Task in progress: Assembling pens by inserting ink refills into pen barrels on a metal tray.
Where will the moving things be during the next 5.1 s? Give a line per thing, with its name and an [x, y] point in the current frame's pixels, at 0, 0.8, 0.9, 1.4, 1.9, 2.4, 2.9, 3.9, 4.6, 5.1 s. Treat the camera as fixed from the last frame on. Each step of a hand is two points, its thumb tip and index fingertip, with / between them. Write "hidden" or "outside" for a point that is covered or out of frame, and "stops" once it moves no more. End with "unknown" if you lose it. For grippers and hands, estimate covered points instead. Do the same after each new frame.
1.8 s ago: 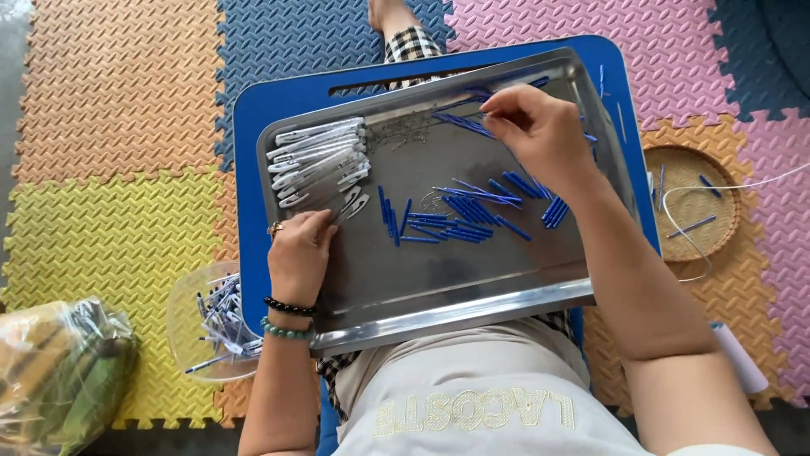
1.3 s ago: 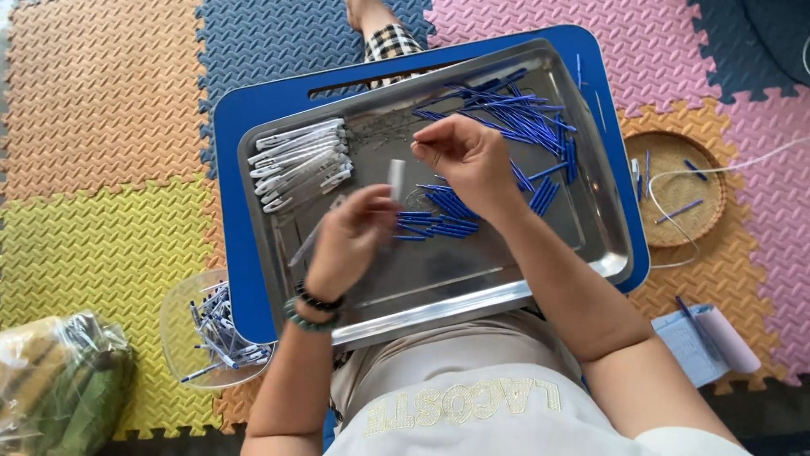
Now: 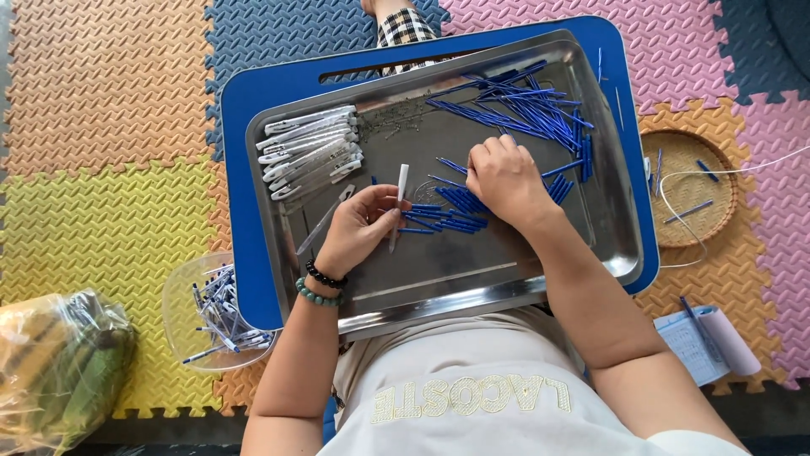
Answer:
white pen barrel: [399, 205] [399, 221] [401, 215] [386, 189] [402, 198] [405, 205] [407, 207] [416, 211] [399, 198] [413, 212]
blue ink refill: hidden hidden hidden hidden [459, 112] [444, 130] [439, 151] [442, 127] hidden hidden
pile of short blue pen parts: [453, 210] [398, 167] stops
left hand: [396, 213]/[400, 191] [395, 227]/[402, 212] [400, 221]/[405, 206] [382, 195]/[382, 170] [399, 204]/[400, 179] [402, 212]/[405, 184] [403, 214]/[407, 186] [412, 219]/[418, 190] [393, 209]/[394, 180] [409, 221]/[414, 192]
right hand: [470, 166]/[479, 167] [534, 234]/[564, 162] [503, 254]/[529, 175] [490, 138]/[486, 122] [479, 121]/[484, 115] [467, 120]/[463, 125] [458, 126]/[452, 132] [434, 151]/[437, 148] [435, 175]/[432, 170] [446, 158]/[438, 157]

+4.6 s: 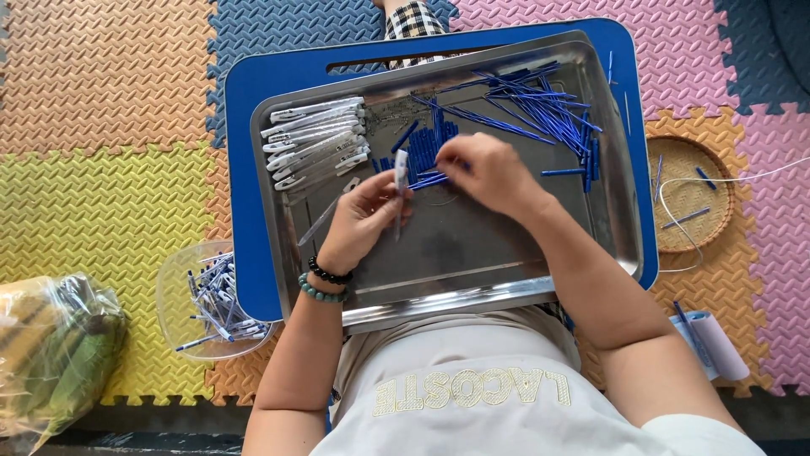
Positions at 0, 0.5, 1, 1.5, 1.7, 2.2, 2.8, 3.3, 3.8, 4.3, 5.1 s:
white pen barrel: [400, 191] [414, 206] [421, 211] [420, 209] [419, 209] [414, 206] [415, 207] [415, 208] [255, 179] [186, 284] hidden
white pen barrel: [324, 215] [324, 215] [324, 215] [324, 215] [324, 215] [324, 215] [324, 215] [324, 215] [324, 215] [324, 215] [370, 170]
left hand: [398, 200]/[400, 171] [413, 214]/[419, 184] [418, 218]/[428, 188] [417, 213]/[425, 185] [417, 214]/[425, 185] [412, 212]/[421, 188] [414, 212]/[422, 191] [411, 211]/[421, 190] [267, 195]/[255, 163] [199, 290]/[178, 275] [370, 185]/[375, 163]
right hand: [442, 168]/[439, 162] [454, 150]/[447, 149] [451, 147]/[453, 140] [452, 141]/[453, 139] [454, 143]/[453, 140] [443, 160]/[441, 163] [446, 159]/[438, 171] [448, 165]/[436, 166] [473, 110]/[467, 109] [401, 114]/[398, 114] [405, 105]/[410, 108]

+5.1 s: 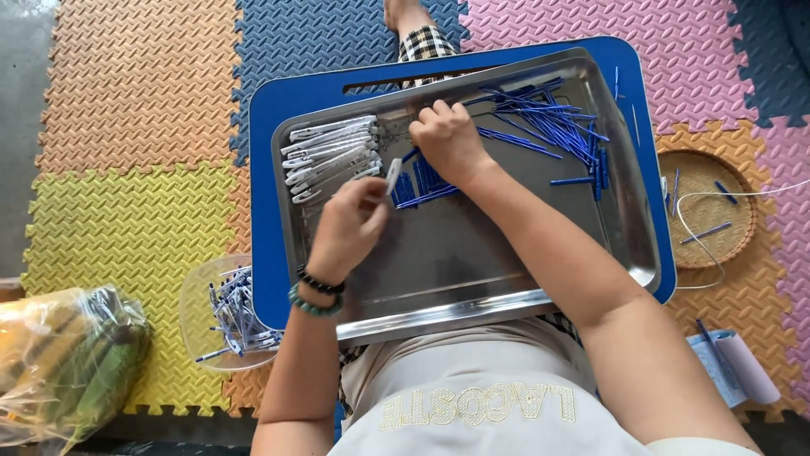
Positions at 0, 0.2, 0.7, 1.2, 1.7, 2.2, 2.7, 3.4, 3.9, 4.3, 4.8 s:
white pen barrel: [383, 193] [396, 194] [397, 190] [388, 192] [440, 218] [443, 227] [438, 227] [430, 223] [428, 225] [431, 228] [438, 233]
blue ink refill: hidden hidden hidden hidden hidden hidden hidden [503, 131] [499, 133] [517, 121] [467, 171]
left hand: [384, 206]/[389, 185] [395, 207]/[398, 186] [393, 201]/[396, 186] [385, 197]/[392, 187] [438, 218]/[431, 176] [442, 230]/[438, 186] [438, 228]/[428, 181] [425, 217]/[407, 171] [425, 219]/[409, 174] [429, 223]/[417, 178] [437, 229]/[434, 182]
right hand: [418, 130]/[423, 133] [421, 129]/[423, 124] [448, 187]/[444, 183] [424, 223]/[418, 219] [442, 179]/[446, 168] [446, 182]/[449, 172] [454, 187]/[447, 170] [533, 141]/[533, 136] [514, 149]/[519, 142] [525, 136]/[526, 128] [490, 162]/[481, 162]

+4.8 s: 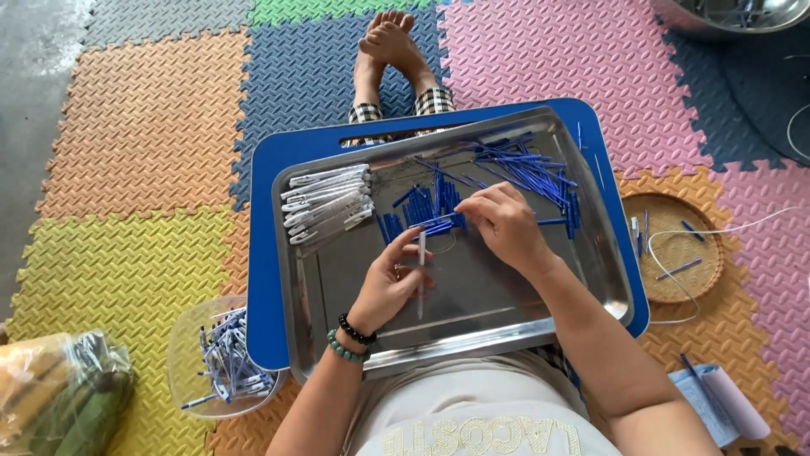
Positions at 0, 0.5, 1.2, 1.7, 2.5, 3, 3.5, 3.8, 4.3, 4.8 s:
white pen barrel: [421, 272] [417, 273] [437, 291] [425, 278] [415, 275] [417, 272] [422, 274] [432, 283] stops
blue ink refill: [445, 217] [451, 216] [458, 233] hidden hidden hidden hidden hidden hidden hidden
short blue pen plunger: hidden hidden hidden hidden [469, 205] [470, 205] [442, 228] [450, 215] [450, 221] [444, 230]
left hand: [421, 270]/[417, 227] [416, 270]/[413, 227] [430, 294]/[449, 251] [423, 275]/[418, 222] [410, 271]/[408, 231] [415, 271]/[411, 230] [420, 274]/[417, 231] [428, 284]/[432, 242] [433, 281]/[436, 242] [435, 282]/[439, 247]
right hand: [466, 209]/[458, 209] [474, 205]/[469, 205] [464, 214]/[460, 205] [453, 229]/[449, 222] [483, 227]/[476, 202] [481, 213]/[481, 200] [445, 252]/[435, 219] [449, 236]/[450, 197] [454, 217]/[458, 197] [447, 227]/[447, 208]

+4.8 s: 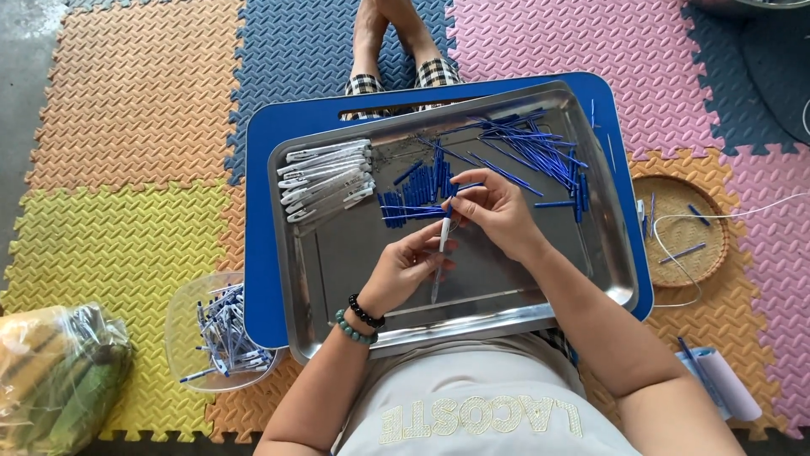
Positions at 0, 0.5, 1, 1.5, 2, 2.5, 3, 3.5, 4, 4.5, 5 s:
left hand: [440, 256]/[444, 220] [438, 252]/[443, 223] [432, 246]/[439, 220] [432, 247]/[440, 224] [430, 249]/[439, 227] [430, 249]/[438, 227] [433, 253]/[444, 230] [433, 251]/[444, 229] [431, 247]/[439, 225] [433, 242]/[441, 222] [431, 237]/[438, 221]
right hand: [454, 200]/[454, 179] [453, 198]/[446, 184] [447, 199]/[443, 204] [449, 204]/[456, 213] [452, 206]/[451, 210] [451, 207]/[447, 213] [450, 203]/[461, 227] [451, 199]/[463, 228] [450, 203]/[450, 202] [451, 200]/[453, 208] [450, 205]/[456, 216]

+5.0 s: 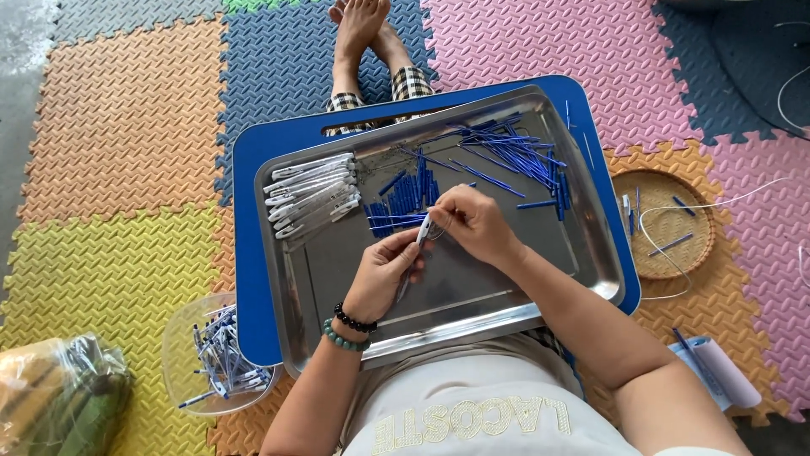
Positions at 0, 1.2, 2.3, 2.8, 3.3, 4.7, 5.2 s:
white pen barrel: [414, 253] [191, 294] hidden hidden hidden hidden hidden
white pen barrel: hidden hidden [329, 226] [415, 232] [401, 232] [369, 230] [382, 234]
left hand: [416, 244]/[424, 227] [199, 303]/[195, 291] [321, 236]/[318, 230] [419, 247]/[418, 227] [402, 248]/[404, 228] [373, 232]/[367, 212] [388, 238]/[386, 218]
right hand: [431, 211]/[438, 222] [500, 155]/[494, 157] [391, 170]/[392, 162] [434, 184]/[438, 175] [419, 204]/[413, 195] [432, 196]/[433, 194] [445, 178]/[440, 179]

